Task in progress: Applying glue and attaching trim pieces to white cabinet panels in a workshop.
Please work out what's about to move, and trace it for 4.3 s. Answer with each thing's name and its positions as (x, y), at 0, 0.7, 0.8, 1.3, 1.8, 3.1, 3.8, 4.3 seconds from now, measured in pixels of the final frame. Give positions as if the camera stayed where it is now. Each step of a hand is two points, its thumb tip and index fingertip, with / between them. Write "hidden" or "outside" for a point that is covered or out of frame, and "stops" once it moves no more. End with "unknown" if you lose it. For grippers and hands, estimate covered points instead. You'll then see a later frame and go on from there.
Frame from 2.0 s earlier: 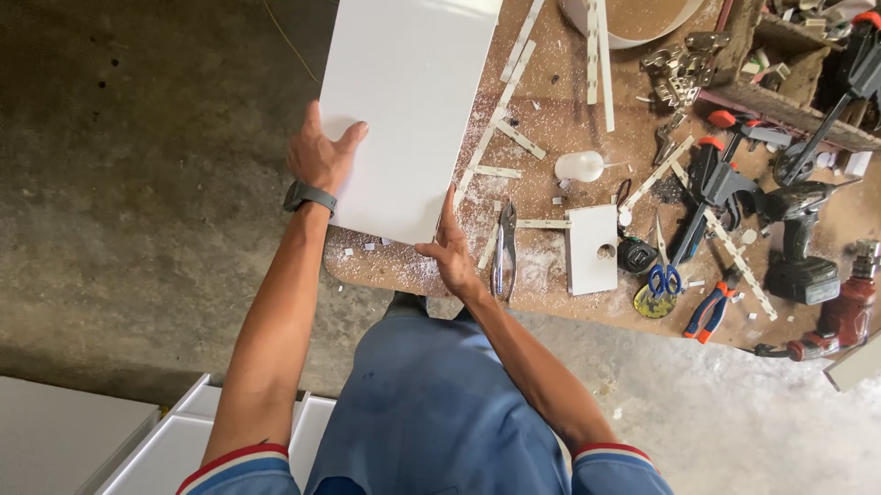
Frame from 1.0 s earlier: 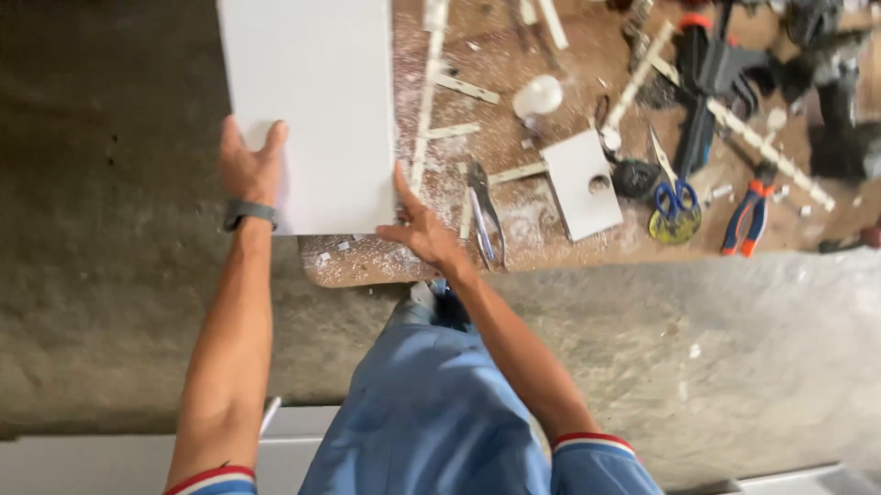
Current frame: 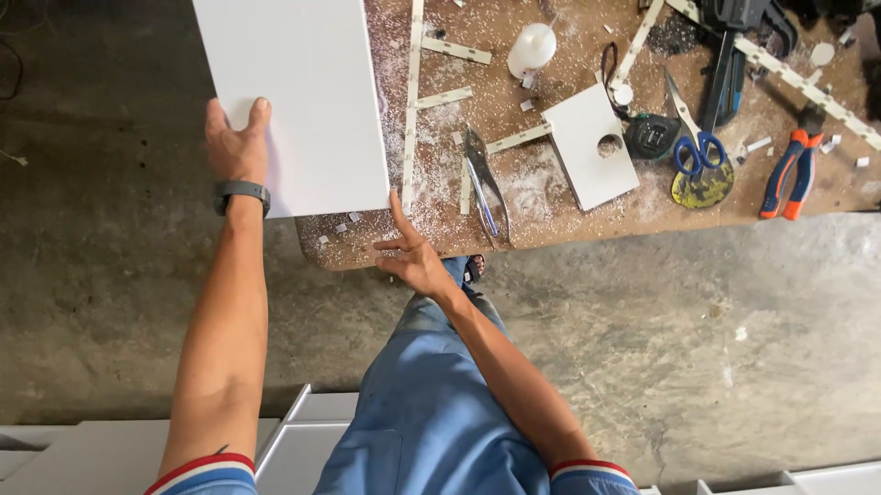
white rectangular cabinet panel: (296, 76) (288, 62) (288, 59) (283, 42) (284, 30) outside outside outside
left hand: (261, 103)/(224, 100) (261, 96)/(235, 98) (261, 94)/(234, 96) (261, 98)/(233, 100) (271, 102)/(240, 102) outside outside outside
right hand: (379, 264)/(394, 191) (378, 173)/(377, 97) (383, 176)/(378, 101) (419, 241)/(426, 169) (452, 273)/(419, 236) outside outside outside

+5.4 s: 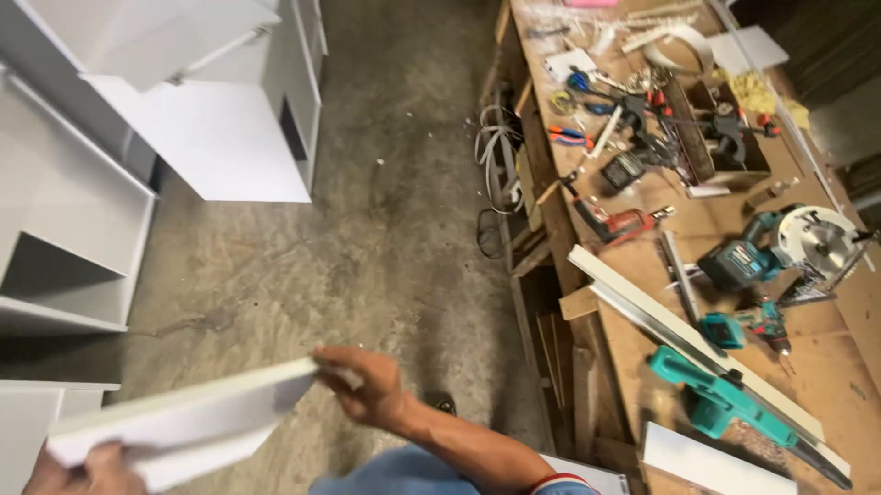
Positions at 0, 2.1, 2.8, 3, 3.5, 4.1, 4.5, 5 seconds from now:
white rectangular cabinet panel: (193, 426) hidden outside outside outside outside outside outside
blue-handled scissors: (597, 107) (597, 107) (574, 118) (573, 94) outside outside outside outside
right hand: (314, 378)/(315, 357) (583, 76)/(594, 81) (566, 112)/(573, 123) (570, 83)/(574, 93) outside outside outside outside

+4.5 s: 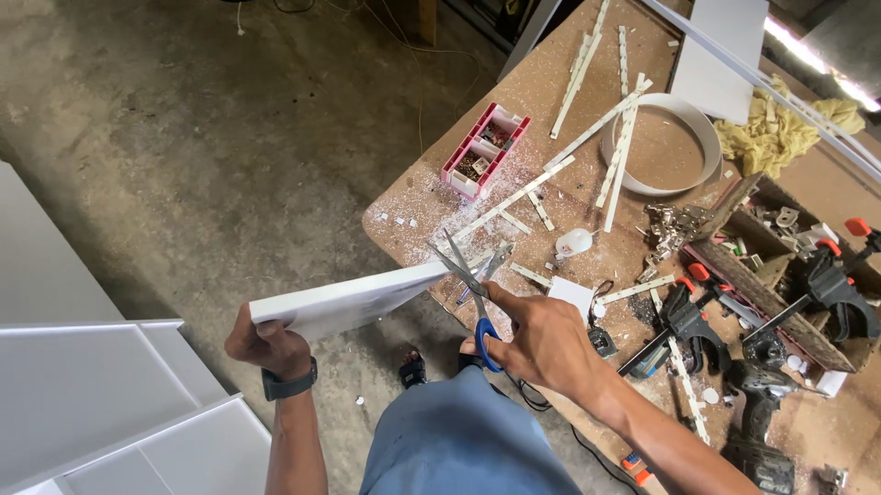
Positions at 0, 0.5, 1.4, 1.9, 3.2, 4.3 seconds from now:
white rectangular cabinet panel: (351, 305) (333, 337) (342, 316) (334, 314) (298, 306) (372, 324)
blue-handled scissors: (478, 296) (519, 285) (468, 311) (463, 305) (475, 287) (475, 264)
left hand: (267, 326)/(279, 314) (268, 323)/(278, 332) (253, 352)/(267, 339) (242, 357)/(260, 337) (159, 338)/(178, 322) (268, 378)/(293, 355)
right hand: (468, 349)/(488, 281) (505, 318)/(519, 289) (462, 361)/(474, 298) (458, 354)/(473, 298) (456, 310)/(451, 281) (444, 287)/(454, 261)

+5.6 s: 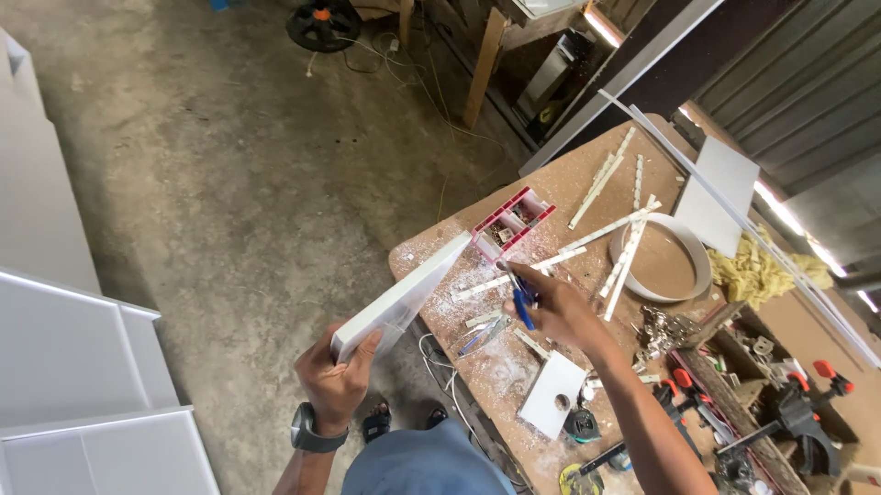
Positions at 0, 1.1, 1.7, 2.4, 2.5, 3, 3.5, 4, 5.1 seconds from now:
white rectangular cabinet panel: (399, 302) (392, 318) (384, 315) (336, 368) (329, 388) outside outside hidden hidden
blue-handled scissors: (520, 292) (499, 295) (503, 296) (531, 360) (528, 358) hidden hidden hidden hidden
left hand: (373, 330)/(360, 326) (364, 344)/(353, 332) (351, 340)/(339, 327) (298, 374)/(287, 368) (290, 406)/(279, 402) outside outside unknown
right hand: (503, 305)/(507, 265) (490, 326)/(497, 272) (500, 320)/(494, 283) (531, 382)/(536, 379) (520, 379)/(526, 369) outside outside unknown

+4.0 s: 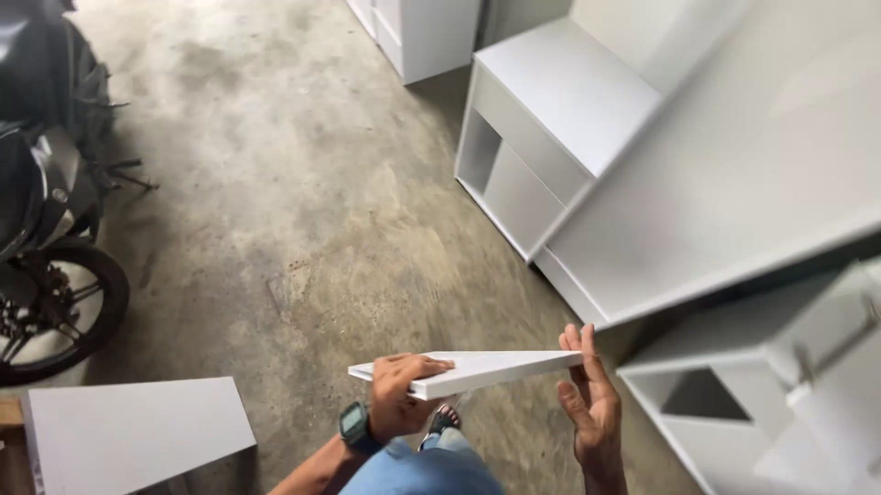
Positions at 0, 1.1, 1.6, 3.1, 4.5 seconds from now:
white rectangular cabinet panel: (468, 368) (405, 47) (443, 101) (477, 150) (477, 142)
left hand: (445, 389)/(442, 369) (341, 50)/(352, 28) (425, 75)/(426, 70) (467, 128)/(473, 125) (470, 115)/(472, 118)
right hand: (562, 382)/(590, 330) (423, 57)/(425, 55) (447, 125)/(452, 125) (486, 167)/(490, 175) (501, 167)/(500, 162)

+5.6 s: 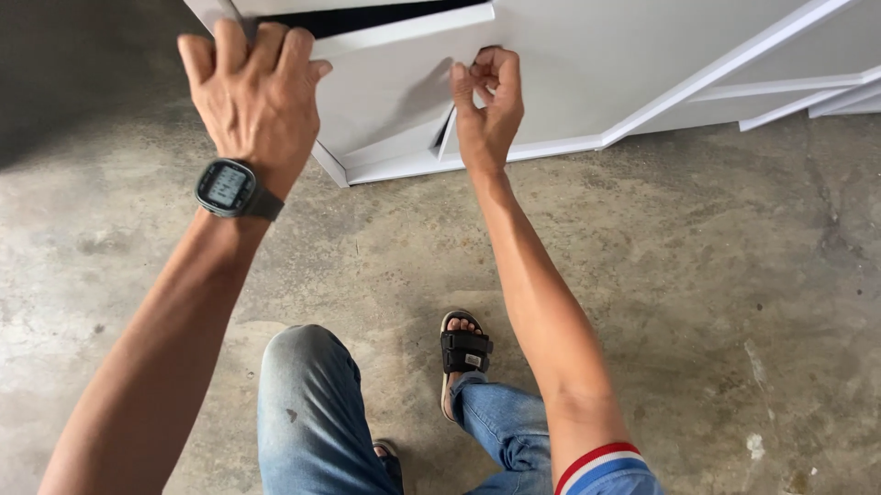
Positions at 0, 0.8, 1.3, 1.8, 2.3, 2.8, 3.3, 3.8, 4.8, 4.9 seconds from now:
white rectangular cabinet panel: (385, 89) (382, 92) (377, 108) (370, 103) (371, 101) (375, 93) (377, 94) (383, 94) stops
left hand: (312, 62)/(296, 46) (273, 46)/(281, 37) (251, 72)/(267, 62) unknown
right hand: (454, 69)/(471, 61) (427, 77)/(452, 73) (434, 89)/(457, 83) (433, 87)/(461, 78) (445, 75)/(466, 82) (438, 80)/(464, 85) (458, 83)/(463, 88) (451, 84)/(464, 84) (457, 79)/(465, 82) (461, 81)/(465, 84)

